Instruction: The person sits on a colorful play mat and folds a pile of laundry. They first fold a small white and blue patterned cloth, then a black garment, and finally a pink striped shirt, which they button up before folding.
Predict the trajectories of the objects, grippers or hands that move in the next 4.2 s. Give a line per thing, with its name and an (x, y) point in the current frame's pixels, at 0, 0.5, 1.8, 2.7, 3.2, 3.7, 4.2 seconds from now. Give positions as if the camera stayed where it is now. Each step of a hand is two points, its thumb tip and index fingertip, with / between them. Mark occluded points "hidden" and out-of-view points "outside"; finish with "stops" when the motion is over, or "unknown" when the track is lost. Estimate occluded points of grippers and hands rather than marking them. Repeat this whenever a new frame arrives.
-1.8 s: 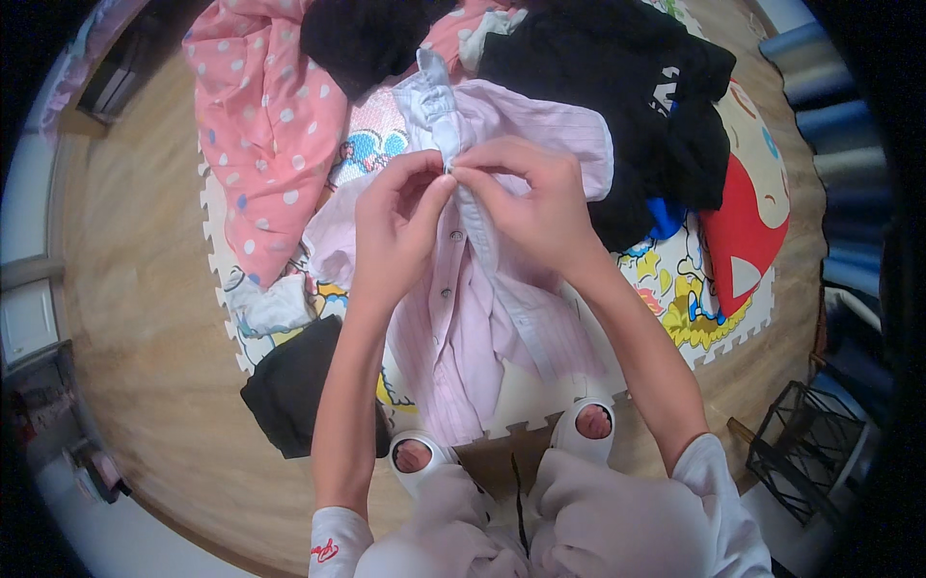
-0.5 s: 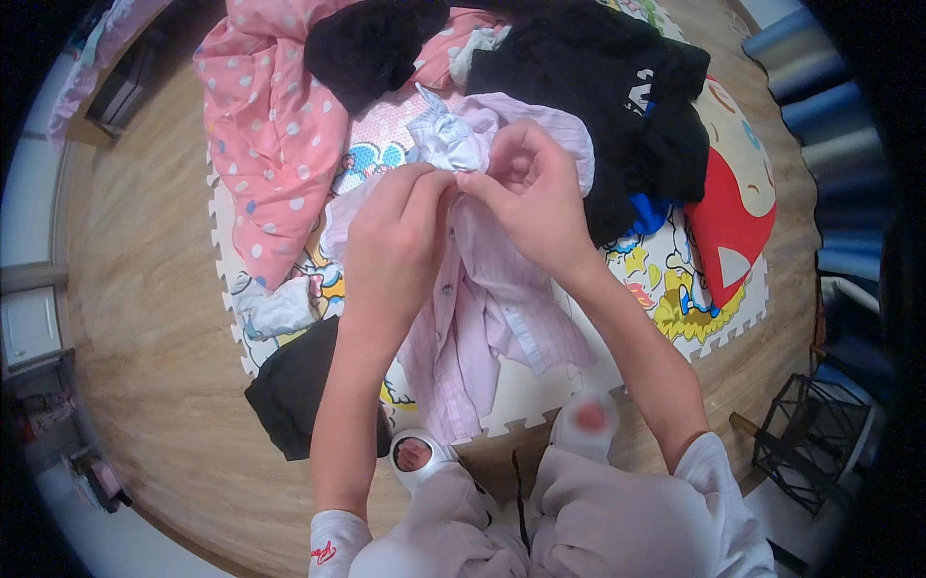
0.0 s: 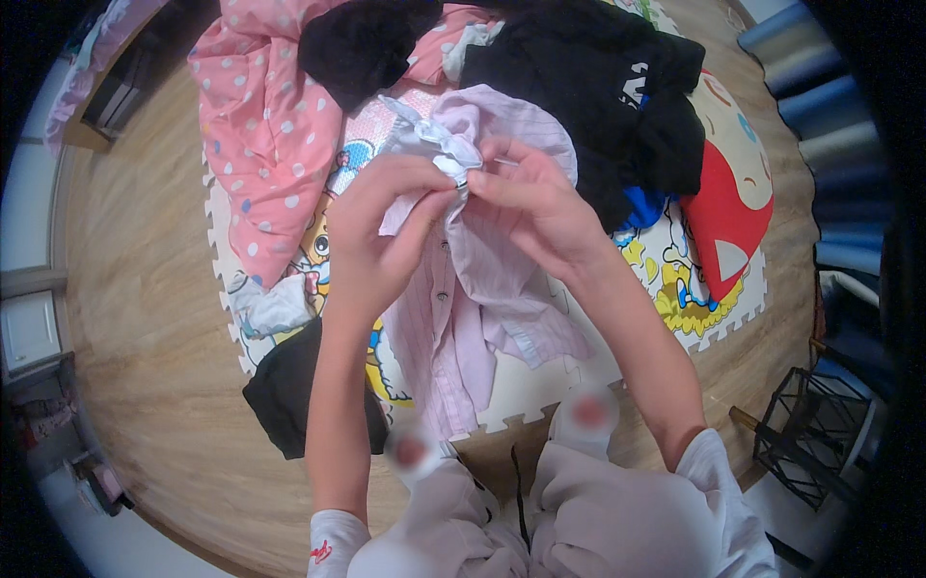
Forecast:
left hand: (440, 198)/(439, 177) (447, 207)/(443, 191) (429, 198)/(435, 183) (431, 275)/(423, 258) (479, 250)/(470, 235) (472, 253)/(469, 242) (477, 247)/(475, 236)
right hand: (472, 176)/(478, 153) (467, 179)/(471, 159) (477, 203)/(465, 196) (569, 303)/(576, 295) (501, 248)/(515, 239) (493, 251)/(501, 242) (491, 244)/(500, 236)

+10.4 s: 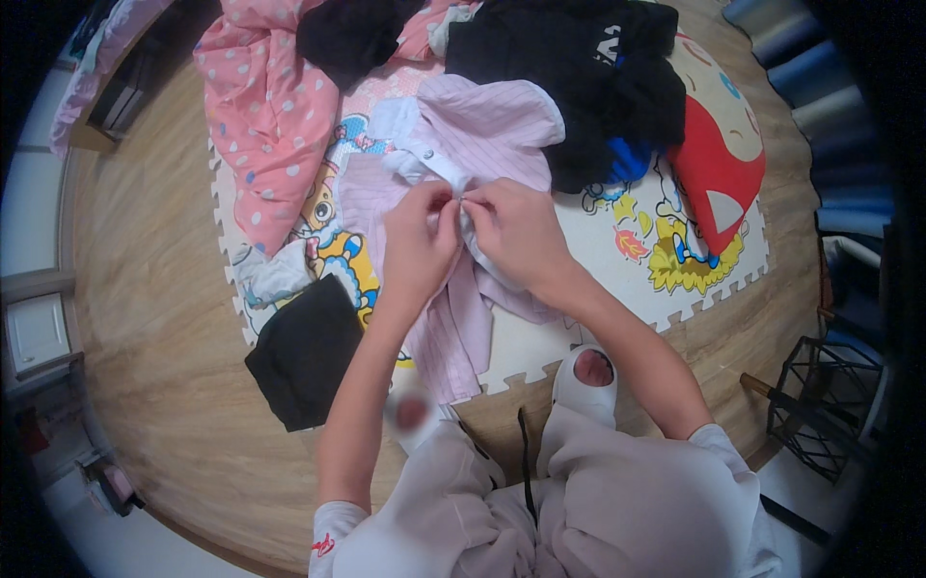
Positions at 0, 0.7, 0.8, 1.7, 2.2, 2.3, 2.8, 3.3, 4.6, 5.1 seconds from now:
left hand: (457, 201)/(450, 190) (458, 256)/(444, 249) (458, 250)/(444, 242) (466, 262)/(457, 250) (464, 259)/(456, 249) (464, 259)/(456, 248) (468, 262)/(462, 250) (473, 261)/(469, 250) (473, 252)/(474, 248) (473, 251)/(475, 248)
right hand: (476, 204)/(473, 201) (477, 246)/(483, 217) (473, 242)/(479, 219) (491, 247)/(494, 233) (497, 247)/(503, 229) stops

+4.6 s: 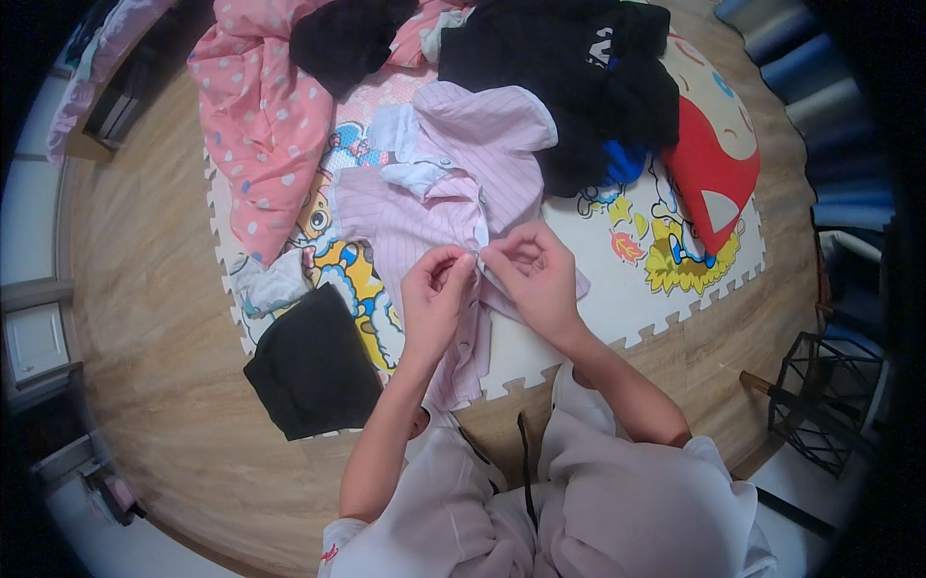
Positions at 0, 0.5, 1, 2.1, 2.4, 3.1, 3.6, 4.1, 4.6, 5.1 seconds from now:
left hand: (469, 258)/(469, 254) (469, 258)/(470, 254) (471, 255)/(473, 253) (471, 256)/(472, 252) (471, 256)/(471, 254) (464, 254)/(463, 251) (480, 284)/(461, 280) (477, 299)/(467, 298) (464, 285)/(447, 283) (483, 313)/(478, 302)
right hand: (488, 253)/(502, 244) (489, 253)/(500, 241) (487, 259)/(496, 238) (486, 260)/(498, 245) (487, 256)/(498, 241) (483, 256)/(491, 247) (501, 241)/(499, 231) (507, 303)/(511, 292) (520, 258)/(521, 240) (502, 311)/(498, 297)

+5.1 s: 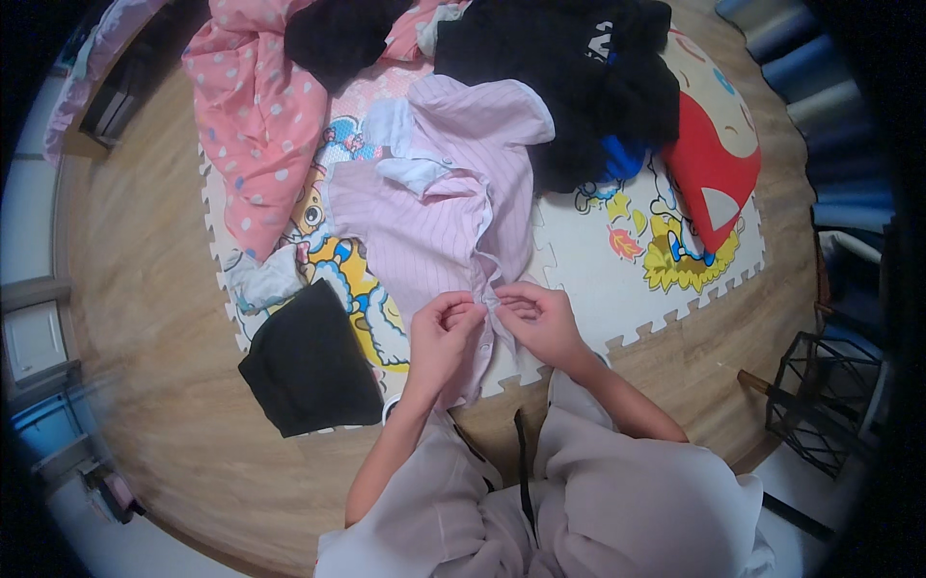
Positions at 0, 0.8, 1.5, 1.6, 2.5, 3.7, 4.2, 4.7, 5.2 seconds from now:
left hand: (477, 310)/(472, 299) (472, 312)/(473, 308) (474, 314)/(473, 310) (475, 314)/(474, 310) (479, 312)/(475, 302) (471, 316)/(465, 316) (458, 334)/(453, 332) (458, 324)/(453, 321) (451, 327)/(446, 315)
right hand: (497, 309)/(493, 294) (498, 313)/(494, 301) (496, 313)/(492, 303) (494, 314)/(492, 303) (496, 312)/(496, 300) (487, 319)/(484, 310) (474, 335)/(473, 329) (479, 323)/(470, 320) (492, 347)/(495, 331)

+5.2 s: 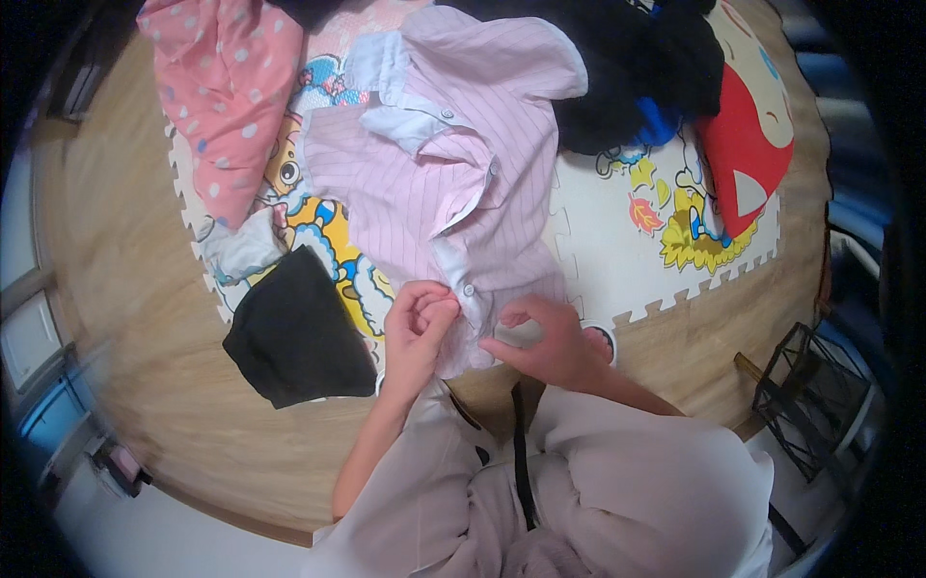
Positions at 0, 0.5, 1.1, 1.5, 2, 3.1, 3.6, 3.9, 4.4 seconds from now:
pink striped shirt: (449, 188) (449, 186) (454, 187) (455, 186) (450, 195) (462, 190) (472, 196) (460, 183) (470, 170)
left hand: (452, 304)/(447, 289) (491, 340)/(479, 318) (493, 334)/(480, 297) (487, 335)/(476, 300) (439, 299)/(435, 290) (274, 150)/(257, 144) (223, 104)/(218, 88) (222, 76)/(236, 36) (257, 67)/(262, 65)
right hand: (497, 327)/(501, 308) (513, 318)/(508, 306) (561, 287)/(550, 276) (573, 283)/(559, 269) (548, 292)/(544, 276) (617, 70)/(634, 27) (482, 48)/(474, 12) outside outside

